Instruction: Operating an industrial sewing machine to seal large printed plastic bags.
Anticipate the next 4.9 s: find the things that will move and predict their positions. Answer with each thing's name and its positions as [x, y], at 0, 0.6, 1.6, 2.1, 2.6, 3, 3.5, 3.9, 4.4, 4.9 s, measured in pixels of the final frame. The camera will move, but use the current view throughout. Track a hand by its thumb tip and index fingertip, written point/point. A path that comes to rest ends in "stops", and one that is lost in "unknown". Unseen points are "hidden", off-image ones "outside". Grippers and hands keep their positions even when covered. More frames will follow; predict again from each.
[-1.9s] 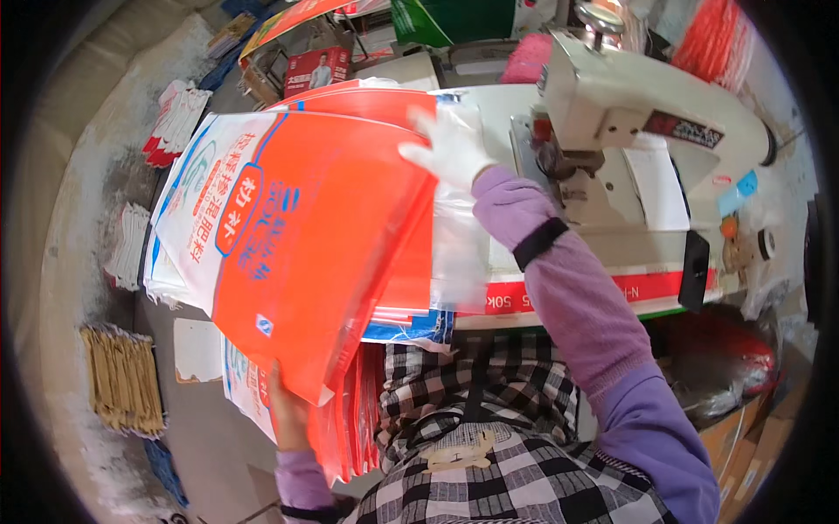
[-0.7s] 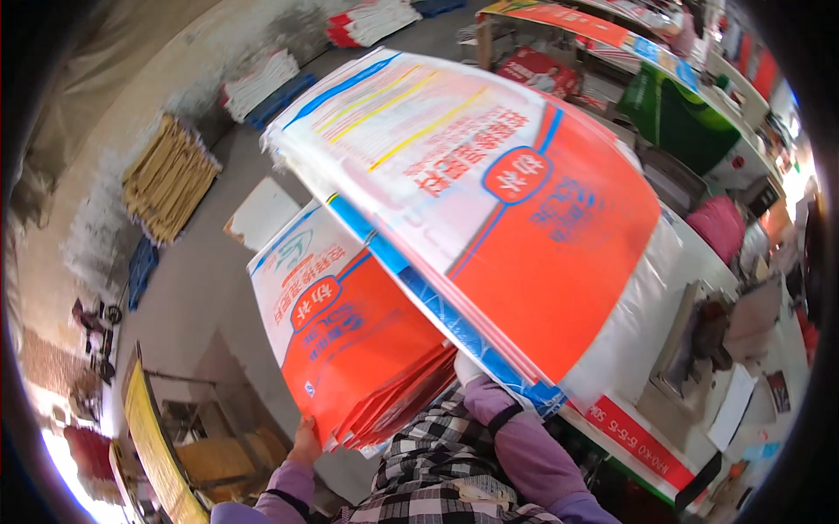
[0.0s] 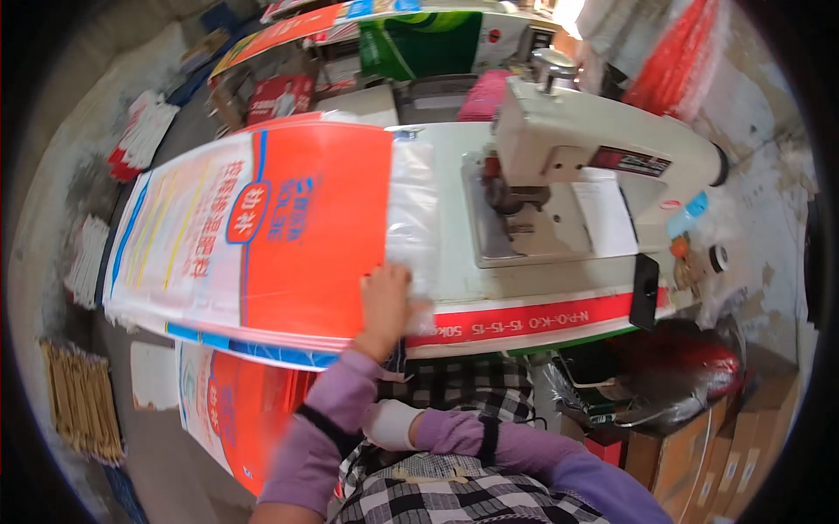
orange and white printed plastic bag: [256, 236] [256, 219] [249, 220] [234, 262] [232, 269] [225, 283] [340, 258] [388, 269] [385, 254] [366, 216]
left hand: [427, 300]/[414, 284] [372, 266]/[372, 276] [337, 314]/[332, 319] [270, 433]/[266, 427] [265, 427]/[262, 425] [242, 437]/[247, 428] [407, 145]/[429, 140] [456, 193]/[470, 194] [448, 215]/[453, 204] [437, 356]/[434, 363]
right hand: [374, 437]/[370, 431] [412, 265]/[415, 278] [372, 323]/[362, 317] [387, 236]/[401, 218] [396, 241]/[396, 234] [341, 275]/[334, 263] [483, 347]/[480, 332] [513, 376]/[517, 347] [509, 356]/[512, 333] [433, 314]/[426, 302]

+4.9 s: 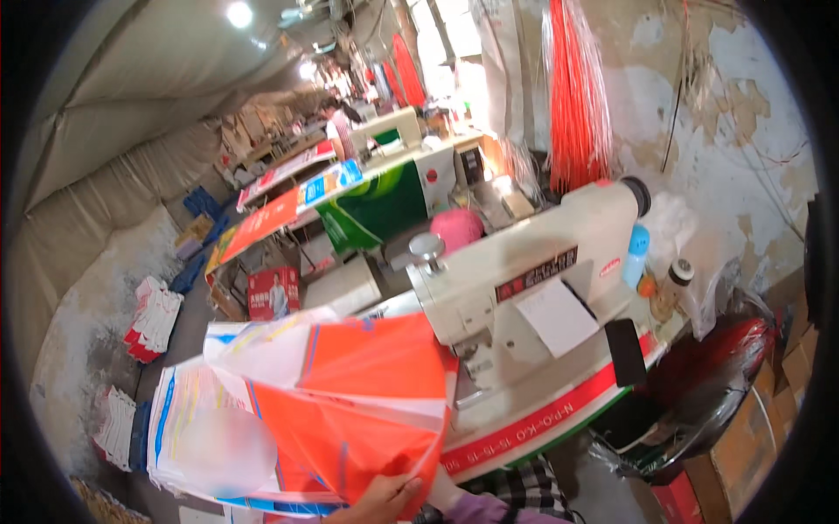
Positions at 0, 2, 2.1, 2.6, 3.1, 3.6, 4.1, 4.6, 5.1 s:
orange and white printed plastic bag: [334, 400] [316, 407] [317, 408] [318, 410] [313, 404] [319, 403] [340, 421] [384, 405] [367, 433]
left hand: [419, 487]/[421, 493] [461, 508]/[443, 494] [461, 510]/[445, 495] [455, 513]/[454, 490] [458, 516]/[459, 493] [466, 516]/[469, 496] [451, 510]/[456, 490] [371, 414]/[369, 400] [429, 434]/[429, 432]
right hand: [416, 456]/[408, 448] [456, 489]/[456, 462] [457, 489]/[457, 461] [457, 489]/[460, 461] [469, 484]/[464, 461] [480, 479]/[471, 459] [459, 465]/[456, 456] [457, 454]/[458, 419] [435, 444]/[447, 409]

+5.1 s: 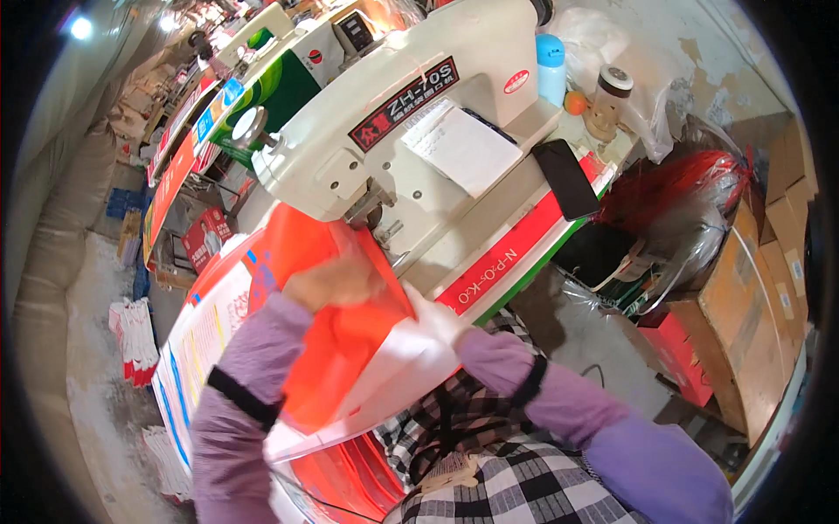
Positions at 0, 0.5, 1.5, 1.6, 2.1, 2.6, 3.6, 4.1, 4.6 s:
orange and white printed plastic bag: [328, 334] [303, 352] [297, 305] [300, 306] [238, 301] [266, 339] [270, 356] [244, 362] [259, 307]
left hand: [385, 319]/[389, 315] [461, 431]/[432, 415] [199, 298]/[195, 282] [192, 302]/[187, 293] [123, 352]/[129, 362] [351, 274]/[343, 256] [403, 292]/[397, 268] [427, 360]/[427, 333] [244, 410]/[237, 378]
right hand: [405, 325]/[409, 282] [459, 397]/[440, 383] [400, 285]/[404, 272] [397, 290]/[402, 278] [357, 329]/[355, 320] [428, 441]/[444, 432] [448, 423]/[469, 423] [461, 394]/[473, 391] [351, 351]/[377, 346]

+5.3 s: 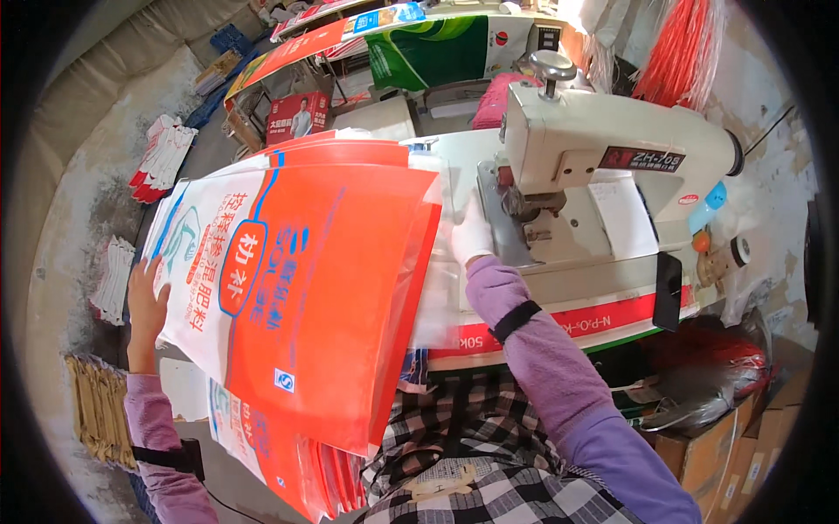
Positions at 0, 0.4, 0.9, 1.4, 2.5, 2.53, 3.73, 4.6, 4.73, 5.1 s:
orange and white printed plastic bag: [282, 288] [281, 312] [244, 332] [168, 427] [265, 408] stops
orange and white printed plastic bag: [321, 155] [321, 155] [321, 155] [321, 155] [321, 155] [321, 155] [271, 240] [259, 245] [268, 242] [282, 246]
left hand: [167, 287]/[162, 254] [330, 230]/[315, 207] [277, 442]/[277, 435] outside [301, 396]/[276, 384] [311, 384]/[284, 369] [384, 289]/[387, 288] [383, 291]/[387, 292] [390, 285]/[395, 285] [361, 301]/[365, 296]
right hand: [443, 225]/[474, 190] [416, 317]/[424, 307] [396, 302]/[378, 276] [289, 372]/[275, 369] [382, 438]/[376, 434] [382, 438]/[378, 435] [427, 289]/[429, 285] [497, 104]/[510, 71] [413, 258]/[442, 233] [431, 316]/[425, 329]

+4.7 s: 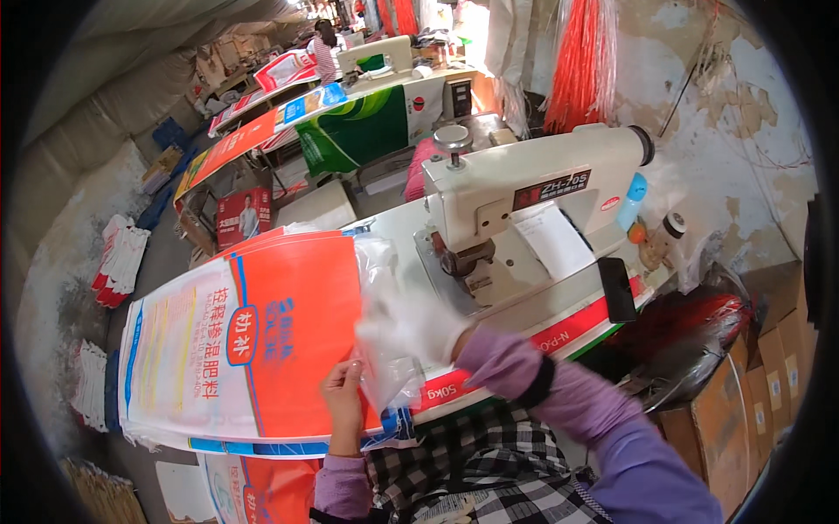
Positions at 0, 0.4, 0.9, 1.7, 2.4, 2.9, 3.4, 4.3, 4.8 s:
orange and white printed plastic bag: [246, 341] [246, 344] [252, 343] [245, 379] [248, 394] [241, 411] [199, 402] [304, 371] [354, 370]
left hand: [356, 363]/[361, 362] [334, 381]/[336, 377] [374, 389]/[361, 368] [298, 513]/[291, 516] [278, 519]/[274, 518] outside [126, 347]/[130, 341] [349, 280]/[348, 278] [410, 263]/[421, 260]
right hand: [368, 334]/[389, 307] [399, 381]/[398, 394] [366, 407]/[372, 402] [345, 393]/[348, 391] [366, 341]/[357, 331] [361, 345]/[363, 331] [295, 489]/[288, 478] [469, 402]/[462, 390] [527, 407]/[527, 387]

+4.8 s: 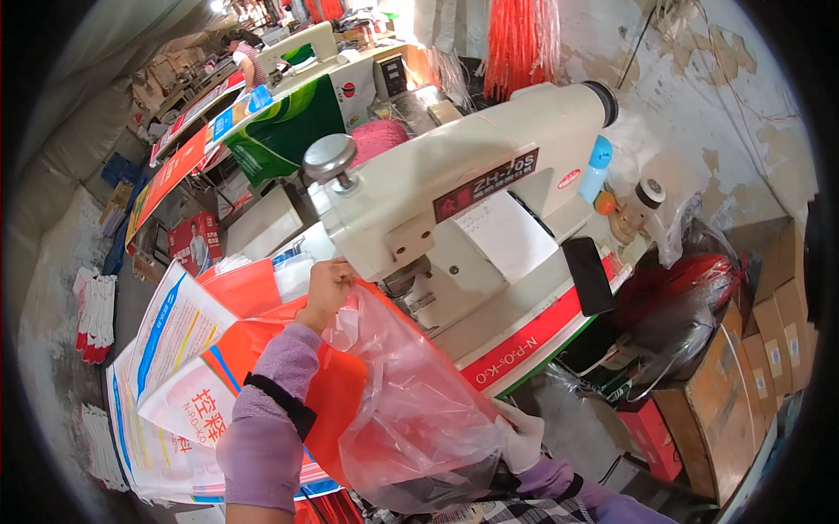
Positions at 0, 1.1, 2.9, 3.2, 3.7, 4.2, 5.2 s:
orange and white printed plastic bag: [321, 393] [296, 366] [281, 360] [287, 382] [333, 393] [326, 384] [314, 378]
left hand: [345, 280]/[357, 274] [358, 450]/[354, 459] [442, 440]/[442, 426] [480, 432]/[474, 427] [436, 488]/[449, 476] [442, 479]/[432, 480] [466, 513]/[508, 488]
right hand: [499, 418]/[496, 397] [401, 370]/[388, 360] [447, 427]/[430, 405] [448, 472]/[428, 451] [458, 466]/[453, 421] [403, 346]/[398, 310] [394, 334]/[395, 298]

